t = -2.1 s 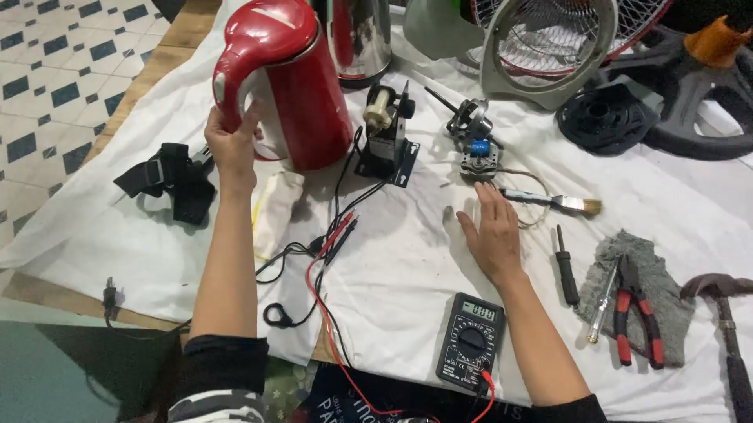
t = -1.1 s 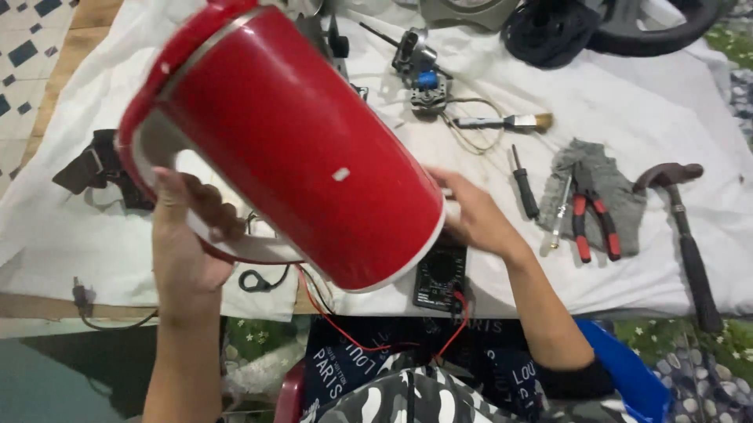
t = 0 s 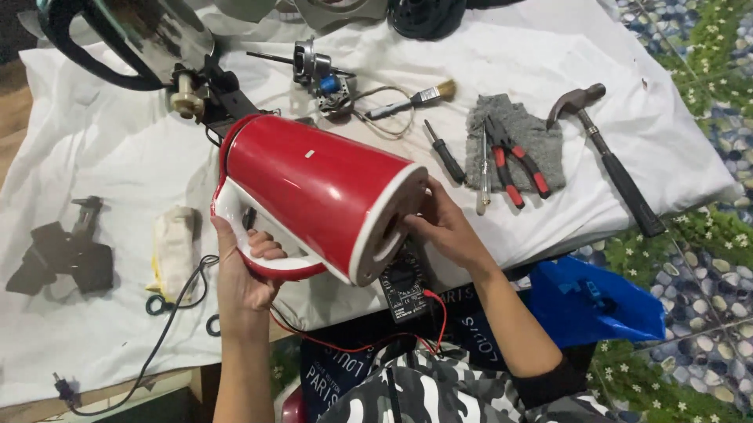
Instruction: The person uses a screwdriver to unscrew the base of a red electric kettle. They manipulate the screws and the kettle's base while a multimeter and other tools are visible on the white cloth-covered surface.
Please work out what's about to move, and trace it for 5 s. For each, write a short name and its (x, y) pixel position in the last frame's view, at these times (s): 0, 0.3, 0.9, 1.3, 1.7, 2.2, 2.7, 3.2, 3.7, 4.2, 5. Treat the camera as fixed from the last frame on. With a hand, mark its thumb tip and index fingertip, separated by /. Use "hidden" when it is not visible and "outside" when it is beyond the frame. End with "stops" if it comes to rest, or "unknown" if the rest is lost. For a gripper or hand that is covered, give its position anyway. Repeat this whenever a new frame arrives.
red electric kettle: (320, 194) (311, 199) (305, 180) (308, 170) (304, 178) stops
black-handled screwdriver: (444, 153) (444, 153) (444, 153) (444, 153) (444, 153) (442, 154) (412, 210) (410, 209) (414, 202) (414, 197) (414, 192)
left hand: (211, 219)/(248, 234) (202, 220)/(237, 233) (203, 212)/(238, 212) (254, 198)/(216, 186) (326, 242)/(262, 197) (370, 219)/(339, 176) (360, 223)/(336, 176) (361, 223)/(339, 176) (363, 221)/(342, 175) (362, 221)/(346, 172) (363, 220)/(349, 172)
right hand: (406, 216)/(411, 169) (383, 221)/(393, 173) (379, 197)/(390, 159) (386, 189)/(403, 161) (391, 193)/(403, 160) (444, 164)/(449, 154) (416, 218)/(403, 203) (413, 217)/(402, 200) (415, 210)/(406, 191) (416, 207)/(408, 188) (427, 183)/(397, 192)

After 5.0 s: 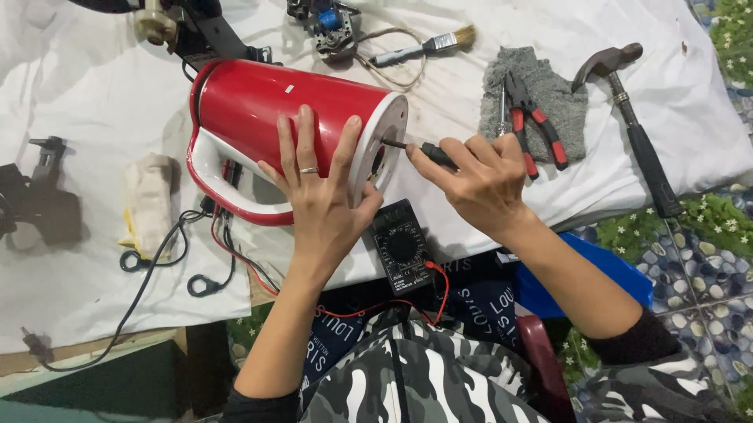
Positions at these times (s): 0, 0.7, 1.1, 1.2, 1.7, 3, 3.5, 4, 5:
red electric kettle: (296, 129) (297, 127) (296, 127) (297, 127) (299, 127) (299, 124) (298, 131) (302, 131) (295, 149)
black-handled screwdriver: (428, 150) (415, 164) (428, 152) (416, 150) (425, 189) (415, 180) (417, 200) (433, 239) (465, 204)
black multimeter with test leads: (401, 246) (401, 246) (401, 246) (401, 246) (401, 246) (401, 246) (401, 246) (402, 269) (404, 304)
left hand: (365, 180)/(355, 122) (363, 181)/(354, 120) (366, 177)/(355, 120) (367, 182)/(353, 122) (360, 182)/(350, 128) (363, 182)/(355, 126) (360, 183)/(347, 134) (378, 199)/(334, 149) (387, 287)/(375, 277)
right hand: (446, 141)/(409, 150) (422, 155)/(407, 165) (436, 141)/(408, 146) (418, 162)/(406, 142) (424, 198)/(405, 174) (425, 179)/(394, 167) (412, 215)/(405, 175) (411, 271)/(407, 248) (447, 223)/(447, 200)

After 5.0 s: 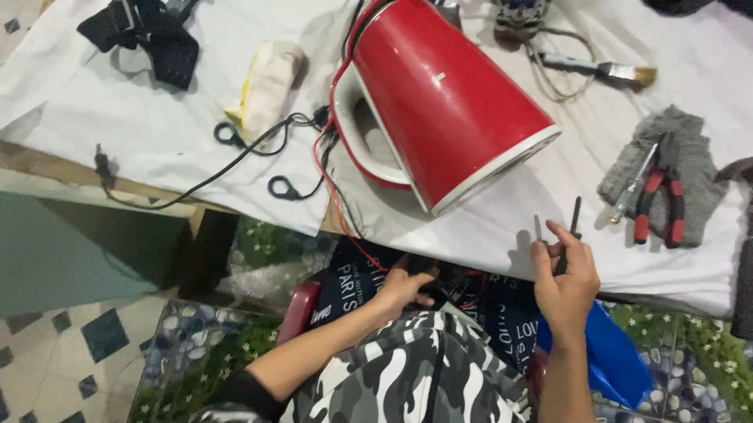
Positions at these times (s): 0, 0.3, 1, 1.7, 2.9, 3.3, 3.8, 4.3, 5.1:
red electric kettle: (435, 106) (435, 106) (435, 106) (437, 99) (440, 96) (438, 95) (435, 89) (431, 93) (442, 88)
black-handled screwdriver: (569, 235) (575, 246) (633, 255) (510, 214) (523, 211) (509, 215) (530, 202) (523, 213) (521, 222)
black multimeter with test leads: (438, 294) (420, 307) (566, 195) (572, 194) stops
left hand: (436, 272)/(421, 257) (416, 326)/(401, 312) (559, 200)/(545, 157) (480, 183)/(462, 134) (475, 188)/(466, 134) (472, 185)/(462, 134) (481, 184)/(466, 129) (474, 187)/(457, 134) (475, 184)/(469, 122)
right hand: (538, 244)/(550, 223) (549, 245)/(557, 224) (616, 263)/(658, 237) (519, 227)/(511, 202) (519, 232)/(528, 201) (519, 216)/(505, 210) (538, 214)/(536, 192) (516, 223)/(518, 202) (524, 237)/(523, 210)

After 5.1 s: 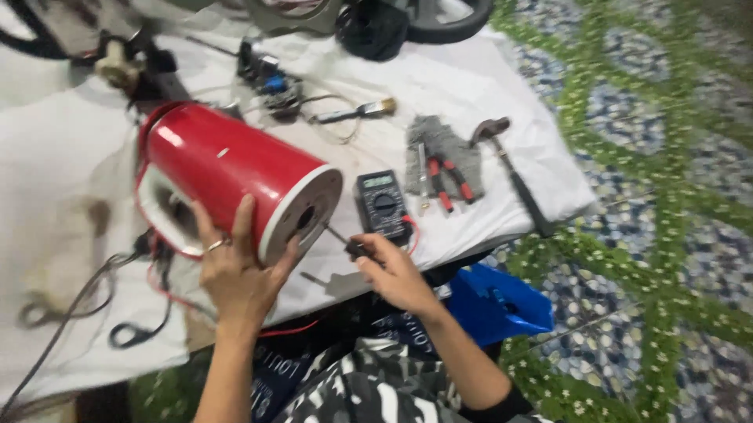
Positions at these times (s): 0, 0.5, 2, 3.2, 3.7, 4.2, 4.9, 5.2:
black-handled screwdriver: (353, 247) (331, 258) (337, 244) (336, 244) (336, 246) (337, 243) stops
left hand: (295, 239)/(249, 199) (292, 238)/(255, 185) (293, 242)/(247, 191) (291, 244)/(245, 193) (293, 244)/(255, 193) (291, 242)/(255, 190) (289, 246)/(260, 191) (289, 240)/(264, 185)
right hand: (360, 258)/(350, 237) (339, 265)/(327, 247) (347, 250)/(340, 236) (351, 249)/(339, 239) (348, 250)/(335, 243) (345, 249)/(340, 229) (344, 245)/(338, 230) (351, 248)/(333, 232)

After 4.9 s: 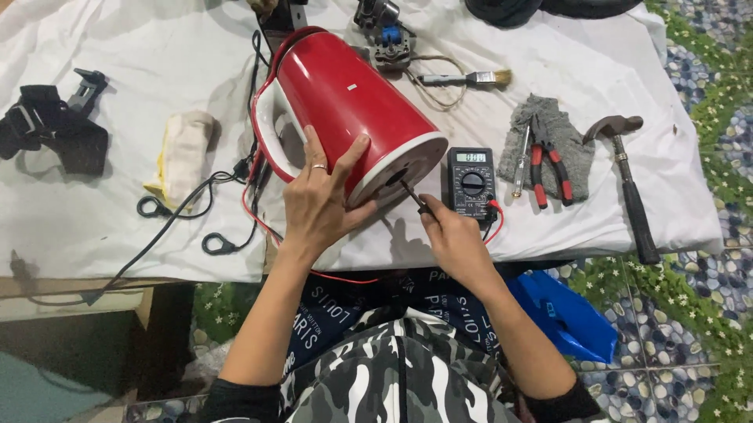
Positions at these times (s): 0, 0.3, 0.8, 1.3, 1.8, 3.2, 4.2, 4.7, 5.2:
black-handled screwdriver: (422, 206) (428, 205) (426, 204) (474, 161) (518, 122) (528, 130) stops
slim clear-handled screwdriver: (521, 161) (521, 161) (521, 161) (521, 161) (521, 161) (427, 202) (430, 201) (438, 201) (427, 211)
left hand: (372, 200)/(362, 138) (373, 194)/(368, 133) (371, 195)/(366, 134) (374, 193)/(356, 134) (375, 198)/(348, 142) (379, 192)/(353, 135) (375, 194)/(356, 138) (378, 192)/(354, 136) (376, 196)/(348, 149)
right hand: (425, 213)/(421, 196) (433, 218)/(419, 197) (425, 208)/(417, 197) (491, 193)/(492, 167) (528, 131)/(538, 111) (439, 219)/(431, 203) (438, 212)/(429, 199) (443, 203)/(434, 193) (436, 218)/(419, 200)

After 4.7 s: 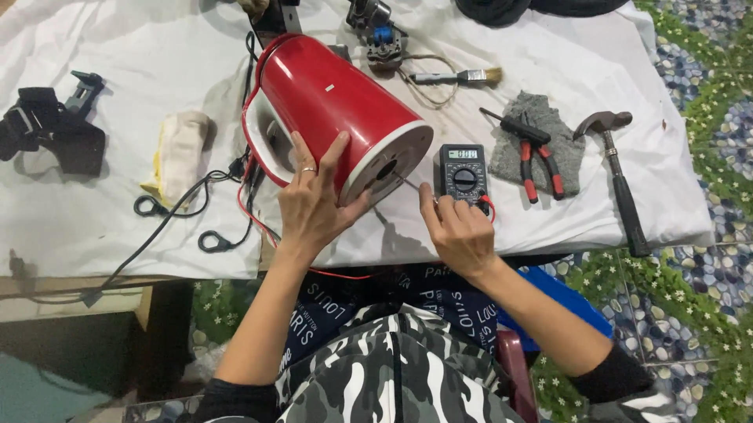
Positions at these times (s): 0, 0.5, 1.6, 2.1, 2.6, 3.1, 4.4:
slim clear-handled screwdriver: (426, 196) (416, 207) (414, 196) (422, 195) (417, 195) (415, 192) (394, 198)
left hand: (368, 190)/(342, 134) (367, 194)/(337, 148) (367, 194)/(336, 146) (369, 193)/(335, 143) (366, 194)/(332, 145) (366, 194)/(332, 141) (352, 211)/(328, 145)
right hand: (432, 199)/(423, 189) (427, 215)/(410, 197) (420, 211)/(417, 209) (433, 200)/(411, 188) (429, 209)/(415, 193) (429, 199)/(414, 192) (409, 209)/(406, 198)

